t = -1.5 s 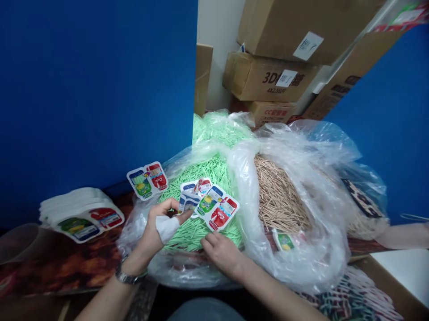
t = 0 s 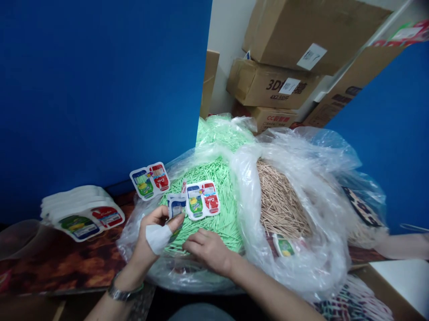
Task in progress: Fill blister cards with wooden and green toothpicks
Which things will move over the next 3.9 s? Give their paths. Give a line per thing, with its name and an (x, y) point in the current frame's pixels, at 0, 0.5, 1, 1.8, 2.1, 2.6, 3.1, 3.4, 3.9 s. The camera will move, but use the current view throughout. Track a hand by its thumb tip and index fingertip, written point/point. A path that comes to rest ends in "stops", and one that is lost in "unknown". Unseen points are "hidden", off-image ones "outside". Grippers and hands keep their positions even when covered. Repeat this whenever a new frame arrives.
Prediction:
printed blister card: (177, 206) (190, 208) (194, 210) (197, 209) (197, 209) (200, 203) (215, 191) (212, 189) (202, 199)
small bunch of green toothpicks: hidden hidden hidden hidden (226, 236) (227, 229) (220, 230) (220, 221) (221, 215)
left hand: (182, 215)/(175, 219) (192, 219)/(182, 226) (196, 220)/(186, 226) (199, 223)/(188, 229) (200, 221)/(188, 228) (203, 210)/(191, 218) (221, 199)/(211, 206) (216, 198)/(205, 206) (204, 210)/(193, 217)
right hand: (193, 246)/(190, 244) (227, 230)/(222, 227) (234, 233)/(231, 235) (227, 245)/(225, 247) (228, 245)/(226, 246) (232, 237)/(236, 243) (222, 236)/(220, 240) (217, 225)/(217, 233) (226, 215)/(218, 216)

